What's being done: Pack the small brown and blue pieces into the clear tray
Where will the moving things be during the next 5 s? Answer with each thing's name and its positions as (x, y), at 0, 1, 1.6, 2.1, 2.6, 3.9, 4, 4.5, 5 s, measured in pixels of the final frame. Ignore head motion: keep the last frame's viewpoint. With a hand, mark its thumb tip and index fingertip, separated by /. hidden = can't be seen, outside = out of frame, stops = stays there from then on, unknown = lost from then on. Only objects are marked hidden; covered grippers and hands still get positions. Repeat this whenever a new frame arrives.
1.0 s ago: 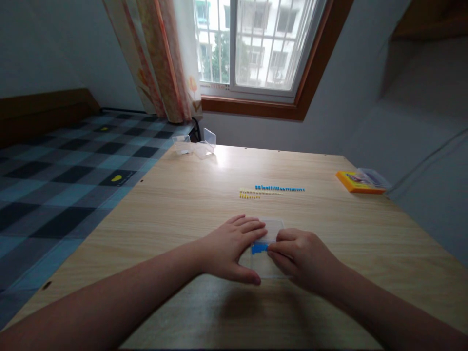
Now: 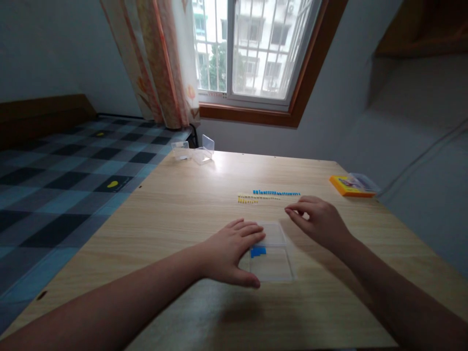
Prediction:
small blue piece: (260, 192) (258, 188) (259, 189) (265, 189) (272, 259) (258, 259) stops
right hand: (287, 211)/(285, 214) (256, 183)/(260, 183) (257, 187)/(260, 186) (264, 189)/(264, 192) (279, 257)/(275, 261) (267, 263)/(265, 271) (266, 263)/(262, 270) (265, 262)/(260, 269) (269, 264)/(263, 272)

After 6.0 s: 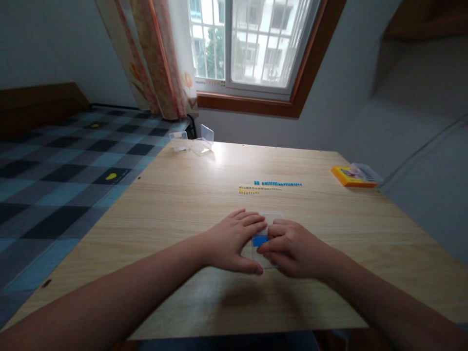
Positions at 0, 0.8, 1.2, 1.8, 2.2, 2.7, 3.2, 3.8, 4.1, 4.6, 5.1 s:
small blue piece: (258, 183) (258, 183) (258, 183) (258, 183) (258, 181) (259, 180) (262, 175) (270, 251) (271, 250) (265, 245) (265, 244)
right hand: (267, 252)/(266, 260) (300, 194)/(293, 197) (290, 196)/(283, 195) (261, 179)/(259, 180) (260, 178)/(259, 179) (260, 176)/(259, 177) (263, 176)/(261, 177) (272, 250)/(269, 255) (279, 252)/(277, 260) (272, 250)/(273, 259) (271, 249)/(267, 255)

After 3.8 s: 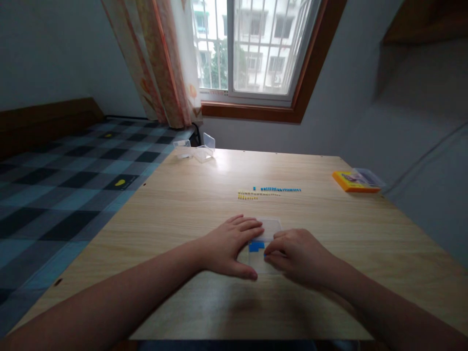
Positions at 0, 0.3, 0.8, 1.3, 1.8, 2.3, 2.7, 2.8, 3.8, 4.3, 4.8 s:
small blue piece: hidden hidden hidden hidden hidden hidden hidden hidden (296, 189) (298, 193) (280, 234)
right hand: (269, 256)/(266, 262) (275, 258)/(273, 267) (269, 256)/(270, 265) (267, 255)/(264, 261) (270, 258)/(272, 267) (276, 239)/(272, 244) (289, 202)/(284, 201) (293, 199)/(287, 194) (298, 191)/(294, 189) (301, 194)/(298, 194) (282, 234)/(280, 237)

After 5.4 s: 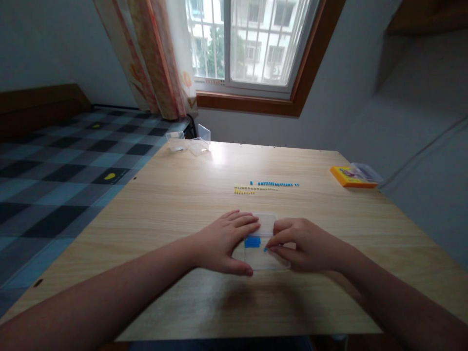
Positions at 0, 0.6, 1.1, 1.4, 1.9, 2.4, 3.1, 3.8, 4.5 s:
right hand: (273, 250)/(268, 256) (274, 254)/(280, 262) (273, 252)/(268, 258) (270, 250)/(267, 256) (270, 249)/(273, 258) (272, 252)/(273, 260) (270, 252)/(278, 260) (274, 187)/(270, 189) (250, 181)/(252, 181)

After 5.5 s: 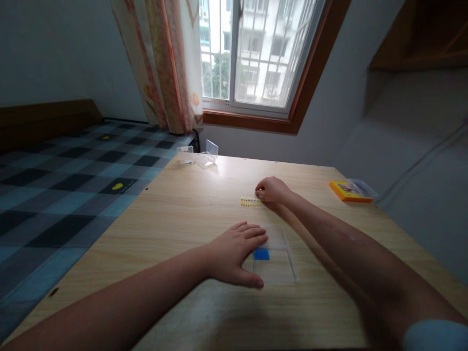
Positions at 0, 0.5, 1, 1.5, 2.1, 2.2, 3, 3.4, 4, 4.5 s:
small blue piece: (258, 192) (281, 259) (276, 257) (272, 252) stops
small blue piece: hidden (266, 196) (266, 196) (266, 196) (266, 196) (266, 196) (265, 195) (263, 195) (266, 191) (281, 257)
right hand: (258, 192)/(256, 193) (284, 258)/(280, 261) (281, 257)/(277, 263) (278, 256)/(274, 263) (278, 255)/(281, 267) (279, 254)/(278, 263) (266, 193)/(265, 193) (263, 194)/(262, 195) (267, 186)/(266, 189) (285, 258)/(279, 263)

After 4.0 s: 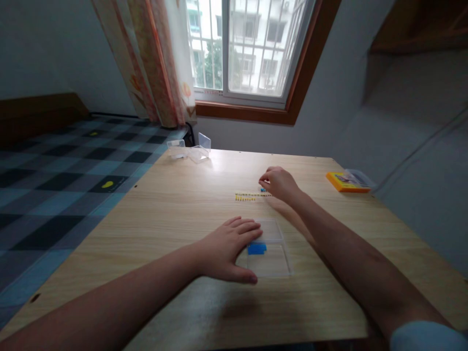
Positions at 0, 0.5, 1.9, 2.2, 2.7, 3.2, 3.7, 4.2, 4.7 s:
small blue piece: (260, 184) (274, 252) (266, 253) (265, 250) (266, 250) (266, 251) hidden hidden hidden
right hand: (261, 180)/(261, 183) (279, 253)/(272, 258) (275, 257)/(277, 266) (273, 256)/(273, 264) (275, 255)/(282, 266) (273, 254)/(278, 265) (284, 207)/(279, 208) (270, 184)/(268, 184) (264, 188)/(264, 187)

